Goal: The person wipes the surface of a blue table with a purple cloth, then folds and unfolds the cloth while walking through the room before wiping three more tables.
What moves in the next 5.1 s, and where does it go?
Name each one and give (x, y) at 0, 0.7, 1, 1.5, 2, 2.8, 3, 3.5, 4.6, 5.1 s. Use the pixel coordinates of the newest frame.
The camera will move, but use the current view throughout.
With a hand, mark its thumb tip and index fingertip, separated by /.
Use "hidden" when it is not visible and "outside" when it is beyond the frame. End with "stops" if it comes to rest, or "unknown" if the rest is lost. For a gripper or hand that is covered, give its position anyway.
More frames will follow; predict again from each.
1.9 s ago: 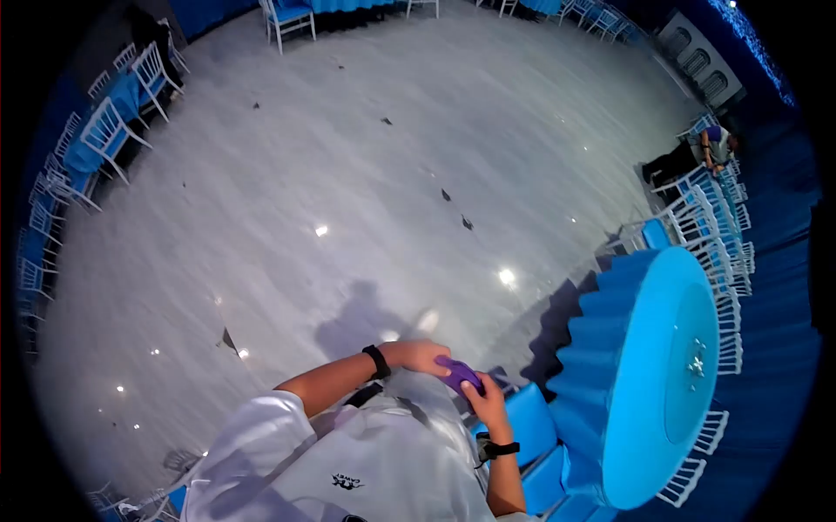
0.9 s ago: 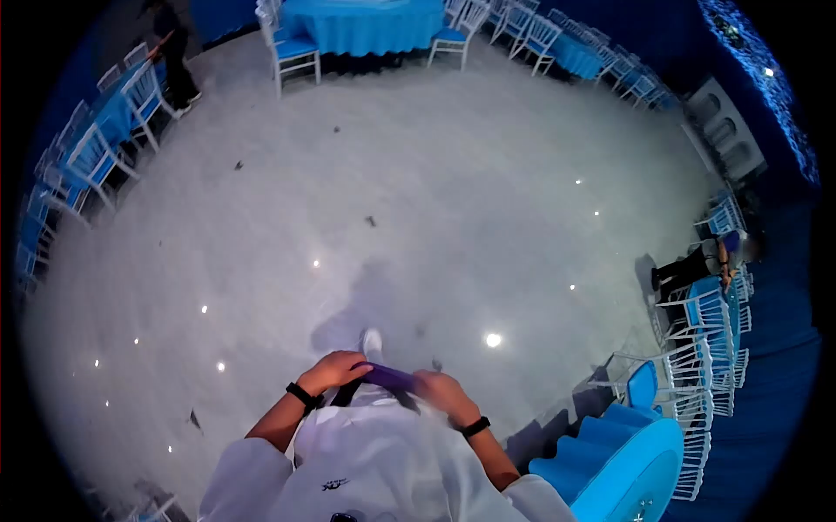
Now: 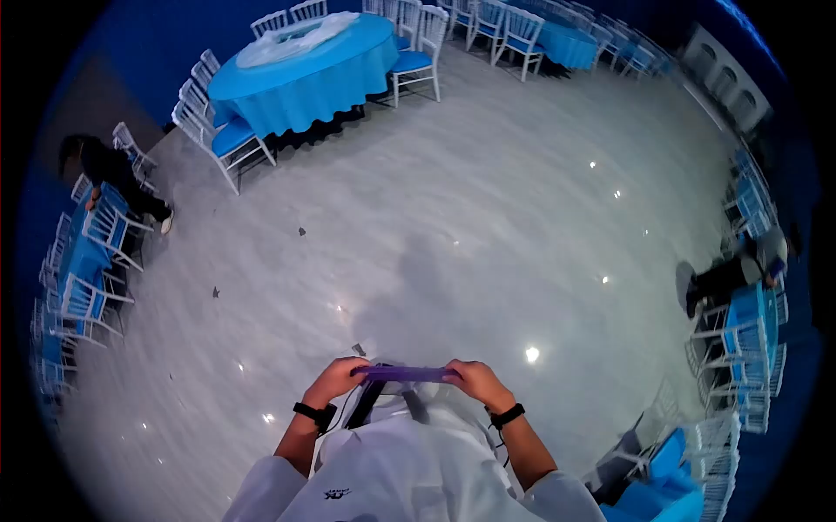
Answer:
purple cloth: (406, 373) (435, 171) (438, 138) (455, 80) (488, 51) (525, 36) (530, 36) (558, 34) (575, 26) (574, 19)
left hand: (366, 374)/(370, 366) (404, 157)/(407, 155) (417, 120)/(417, 120) (425, 82)/(425, 82) (469, 44)/(469, 45) (507, 33)/(507, 33) (515, 31)/(515, 30) (549, 26)/(549, 28) (564, 21)/(564, 21) (562, 13)/(563, 12)
right hand: (448, 377)/(449, 371) (461, 191)/(468, 187) (464, 156)/(470, 155) (479, 79)/(481, 78) (507, 56)/(507, 57) (540, 39)/(539, 39) (546, 42)/(544, 42) (568, 43)/(568, 44) (585, 31)/(585, 33) (585, 23)/(585, 24)

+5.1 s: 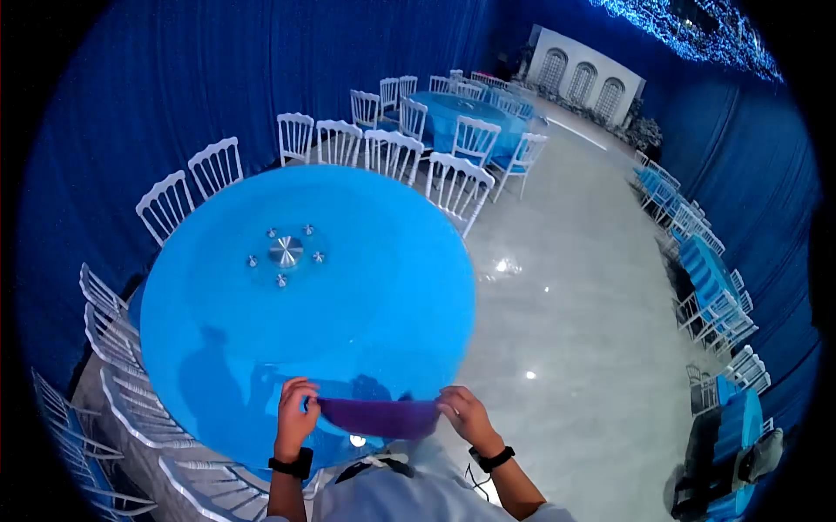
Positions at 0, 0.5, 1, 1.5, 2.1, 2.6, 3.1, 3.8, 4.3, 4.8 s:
purple cloth: (379, 418) (399, 355) (378, 406) (381, 369) (380, 409) (376, 410) (374, 404) (365, 412) (366, 401) (366, 400)
left hand: (313, 400)/(312, 394) (295, 369)/(297, 363) (315, 374)/(312, 370) (324, 406)/(324, 403) (332, 405)/(331, 401) (356, 442)/(359, 424) (338, 423)/(343, 420) (328, 405)/(328, 401) (335, 445)/(335, 434) (377, 472)/(365, 474)
right hand: (440, 405)/(440, 398) (471, 383)/(471, 366) (441, 375)/(441, 369) (432, 406)/(432, 401) (429, 415)/(424, 408) (405, 443)/(402, 426) (398, 432)/(396, 420) (414, 414)/(408, 405) (404, 436)/(398, 422) (410, 444)/(400, 427)

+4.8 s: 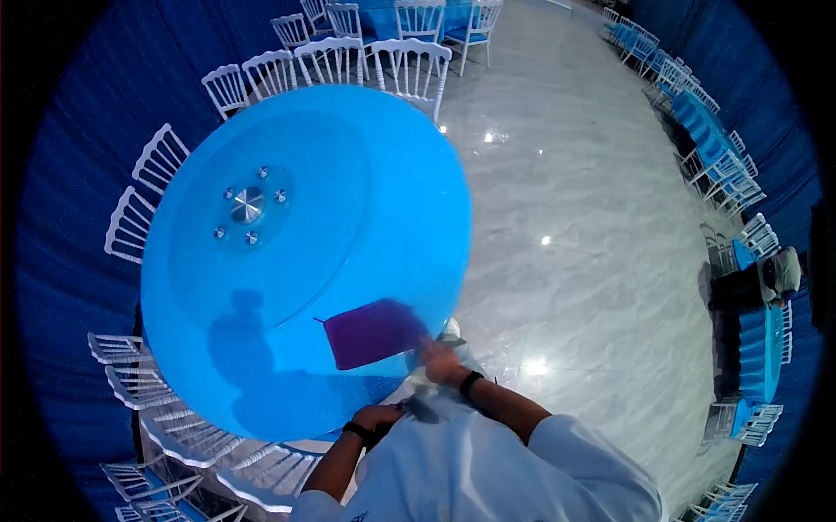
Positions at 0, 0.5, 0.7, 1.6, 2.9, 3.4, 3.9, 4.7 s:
purple cloth: (374, 333) (373, 333) (373, 334) (373, 333) (375, 327) (409, 274) (364, 373) (366, 391)
left hand: (406, 410)/(398, 411) (406, 409)/(391, 413) (399, 411)/(384, 414) (406, 410)/(387, 410) (386, 357)/(378, 332) (419, 300)/(414, 278) (385, 394)/(370, 385) (397, 383)/(386, 384)
right hand: (432, 367)/(418, 350) (425, 368)/(417, 352) (423, 369)/(415, 352) (424, 368)/(415, 353) (418, 352)/(409, 334) (447, 293)/(443, 277) (397, 362)/(379, 362) (395, 379)/(369, 380)

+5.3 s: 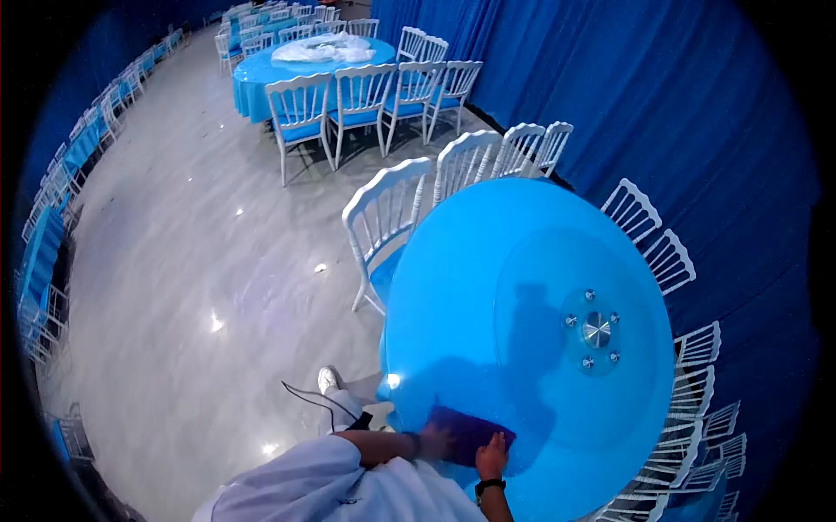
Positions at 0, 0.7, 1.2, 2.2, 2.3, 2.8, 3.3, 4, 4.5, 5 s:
purple cloth: (469, 436) (442, 415) (441, 422) (458, 441) (441, 419) (477, 454) (433, 405) (410, 412) (411, 419) (400, 425)
left hand: (440, 453)/(447, 446) (418, 439)/(425, 430) (406, 442)/(416, 432) (422, 444)/(432, 434) (406, 423)/(414, 411) (435, 465)/(449, 460) (403, 424)/(414, 410) (380, 420)/(383, 409) (391, 423)/(387, 408) (395, 415)/(389, 402)
right hand: (482, 446)/(497, 433) (454, 437)/(464, 420) (455, 450)/(461, 430) (471, 454)/(487, 442) (450, 438)/(468, 422) (485, 469)/(505, 461) (438, 432)/(453, 417) (424, 421)/(437, 401) (419, 434)/(426, 412) (408, 417)/(413, 398)

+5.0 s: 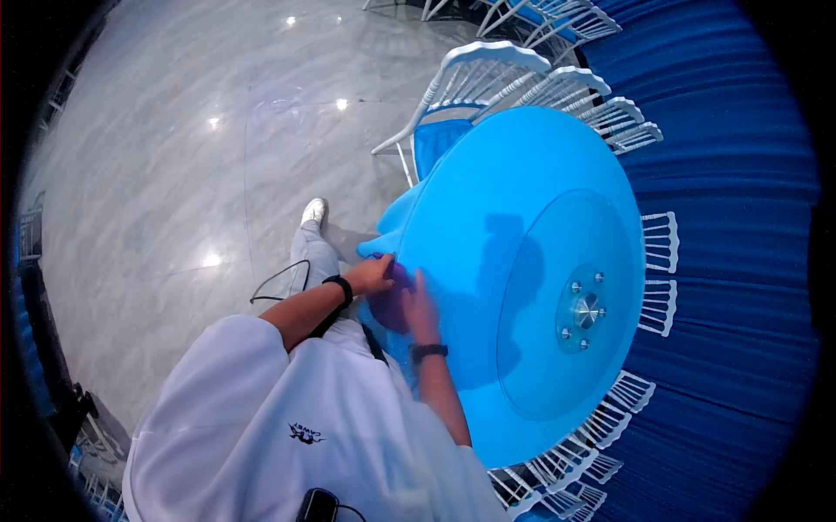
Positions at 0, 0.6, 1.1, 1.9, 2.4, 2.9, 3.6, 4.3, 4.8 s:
purple cloth: (391, 296) (396, 303) (412, 323) (425, 313) (422, 311) (424, 328) (421, 306) (420, 323) (419, 291)
left hand: (391, 283)/(389, 265) (395, 289)/(395, 279) (388, 312)/(393, 302) (384, 280)/(399, 282) (391, 303)/(412, 300) (389, 329)/(407, 324) (373, 305)/(405, 300) (396, 300)/(408, 296) (391, 296)/(387, 284)
right hand: (405, 292)/(419, 274) (403, 296)/(409, 299) (435, 317)/(437, 316) (428, 366)/(430, 362) (428, 342)/(434, 333) (411, 365)/(436, 352) (419, 343)/(440, 332) (410, 351)/(428, 336) (400, 295)/(434, 278)

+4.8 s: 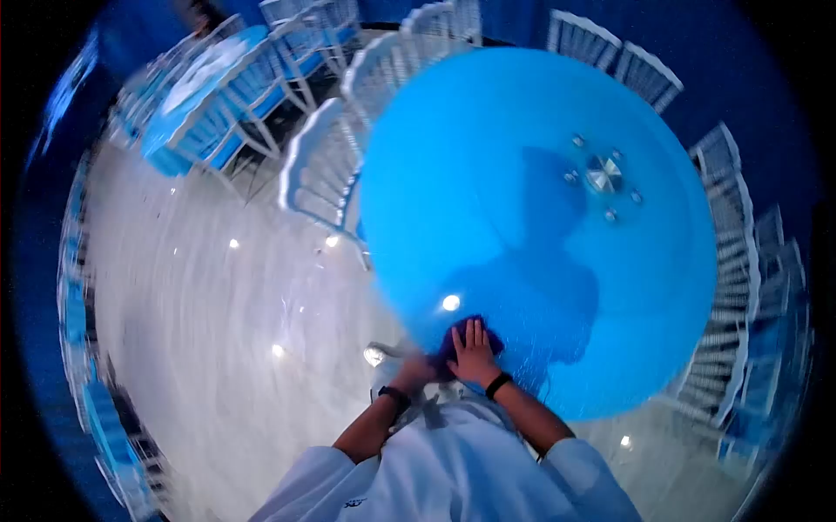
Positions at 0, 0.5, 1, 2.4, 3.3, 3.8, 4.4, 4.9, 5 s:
purple cloth: (457, 346) (366, 312) (240, 322) (107, 287) (74, 289) (68, 286) (65, 283) (67, 267) (66, 264)
left hand: (441, 372)/(434, 365) (355, 331)/(358, 328) (236, 338)/(236, 335) (104, 296)/(105, 298) (75, 299)/(76, 299) (66, 298)/(68, 297) (65, 293)/(66, 292) (66, 275)/(66, 275) (67, 273)/(68, 272)
right hand: (449, 362)/(457, 327) (379, 313)/(377, 297) (245, 310)/(244, 301) (110, 276)/(109, 272) (70, 280)/(70, 281) (68, 275)/(68, 275) (63, 275)/(64, 273) (66, 263)/(67, 261) (65, 262)/(66, 261)

